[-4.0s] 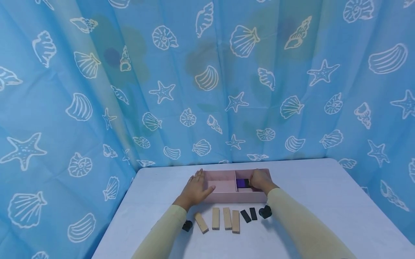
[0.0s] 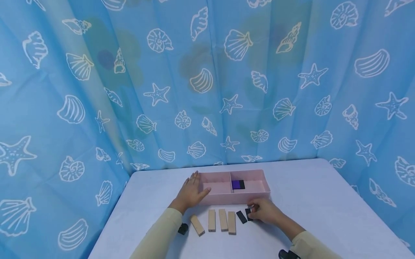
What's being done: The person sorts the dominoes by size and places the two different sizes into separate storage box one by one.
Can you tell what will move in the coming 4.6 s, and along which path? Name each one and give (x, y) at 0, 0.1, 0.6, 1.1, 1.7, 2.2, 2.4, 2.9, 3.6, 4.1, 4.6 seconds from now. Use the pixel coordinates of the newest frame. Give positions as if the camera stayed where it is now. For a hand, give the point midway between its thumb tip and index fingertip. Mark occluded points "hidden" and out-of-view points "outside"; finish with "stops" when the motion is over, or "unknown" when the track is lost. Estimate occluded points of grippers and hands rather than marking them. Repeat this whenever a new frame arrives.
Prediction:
black domino: (249, 214) (249, 214) (249, 214) (248, 213) (249, 214) (249, 212) (250, 209) (250, 203) (248, 191) (248, 185) (247, 181)
right hand: (249, 208) (249, 208) (249, 209) (249, 209) (250, 208) (251, 205) (251, 202) (251, 196) (250, 184) (250, 179) (249, 175)

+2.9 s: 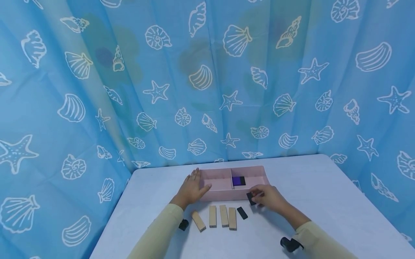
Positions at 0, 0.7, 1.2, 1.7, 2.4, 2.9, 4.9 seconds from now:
black domino: (251, 199) (249, 187) (248, 181) (248, 177) (247, 176) (247, 178) (246, 181)
right hand: (252, 192) (250, 180) (250, 175) (249, 171) (249, 172) (250, 174) (252, 176)

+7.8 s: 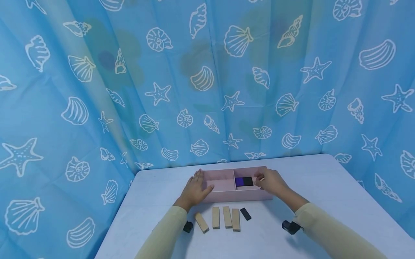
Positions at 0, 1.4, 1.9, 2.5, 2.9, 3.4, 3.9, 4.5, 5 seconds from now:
black domino: (246, 214) (246, 214) (246, 214) (245, 214) (245, 213) (246, 214) (247, 211) (251, 205) (253, 195)
right hand: (256, 176) (247, 203) (244, 206) (244, 209) (244, 210) (244, 208) (247, 205) (250, 198) (253, 189)

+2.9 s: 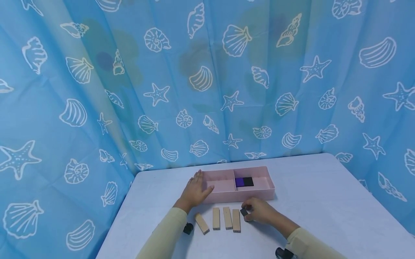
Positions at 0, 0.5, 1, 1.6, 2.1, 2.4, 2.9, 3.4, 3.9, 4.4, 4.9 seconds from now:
black domino: (246, 214) (246, 214) (248, 212) (252, 205) (253, 196) (256, 187) (257, 179) (256, 175) (254, 177) stops
right hand: (244, 210) (245, 209) (247, 205) (251, 198) (253, 189) (256, 181) (258, 173) (256, 170) (256, 172) (257, 174) (258, 177)

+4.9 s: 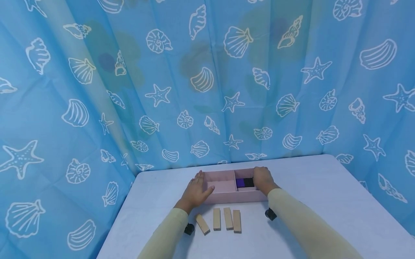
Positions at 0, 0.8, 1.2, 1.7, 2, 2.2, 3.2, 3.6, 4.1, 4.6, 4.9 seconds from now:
left hand: (212, 177) (212, 177) (212, 177) (212, 177) (213, 177) (212, 177) (204, 198) (204, 209) (205, 216) (207, 219) (209, 219)
right hand: (258, 177) (258, 175) (258, 175) (258, 175) (258, 172) (258, 170) (258, 169) (257, 173) stops

